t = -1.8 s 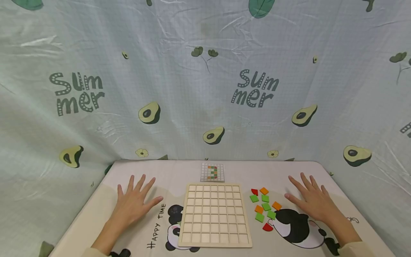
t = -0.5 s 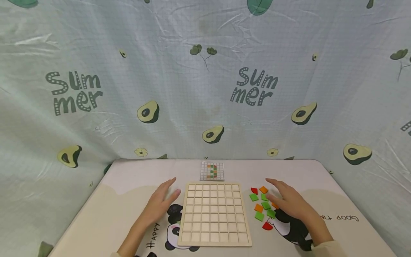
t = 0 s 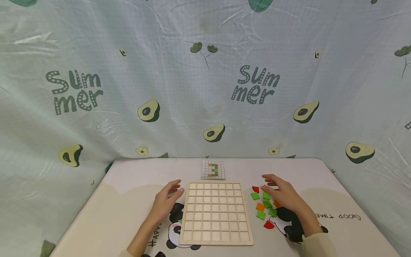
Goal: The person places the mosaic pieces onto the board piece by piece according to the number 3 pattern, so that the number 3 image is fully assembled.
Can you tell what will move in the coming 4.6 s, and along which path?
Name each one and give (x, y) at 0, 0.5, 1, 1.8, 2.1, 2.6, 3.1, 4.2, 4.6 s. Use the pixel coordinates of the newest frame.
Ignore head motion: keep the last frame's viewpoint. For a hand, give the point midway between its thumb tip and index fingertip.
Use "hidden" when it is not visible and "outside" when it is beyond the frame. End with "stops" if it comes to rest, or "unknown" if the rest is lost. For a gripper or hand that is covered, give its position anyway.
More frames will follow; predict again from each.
left hand: (180, 184) (185, 192) (185, 199) stops
right hand: (260, 181) (262, 180) (264, 181) (259, 187) (260, 190) (260, 190) (260, 190) (264, 191) (265, 191)

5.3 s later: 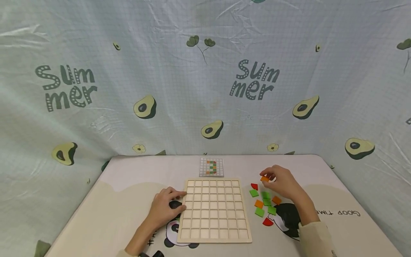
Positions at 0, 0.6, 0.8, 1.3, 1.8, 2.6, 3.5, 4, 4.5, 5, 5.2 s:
orange square mosaic tile: (265, 179) (247, 182) (239, 182) (220, 182) (207, 187) (205, 190) stops
right hand: (259, 180) (243, 183) (234, 184) (215, 184) (201, 189) (200, 192) stops

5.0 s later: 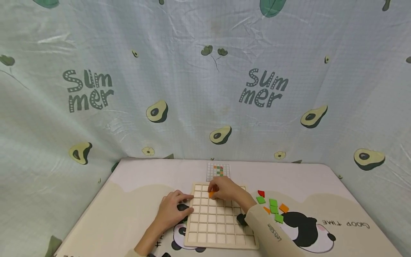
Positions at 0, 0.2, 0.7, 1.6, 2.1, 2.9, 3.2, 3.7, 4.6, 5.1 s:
right hand: (207, 195) (207, 195) (207, 195) (207, 195) (208, 194) (231, 192) (243, 193) (257, 192) (271, 198) (271, 201)

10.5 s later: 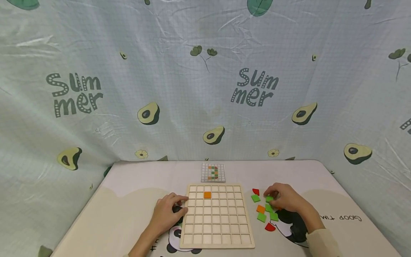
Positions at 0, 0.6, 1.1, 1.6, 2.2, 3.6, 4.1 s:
green square mosaic tile: (270, 199) (266, 195) (263, 194) (259, 194) (253, 195) (221, 192) (216, 192)
right hand: (264, 201) (261, 197) (258, 195) (255, 195) (249, 196) (217, 193) (212, 193)

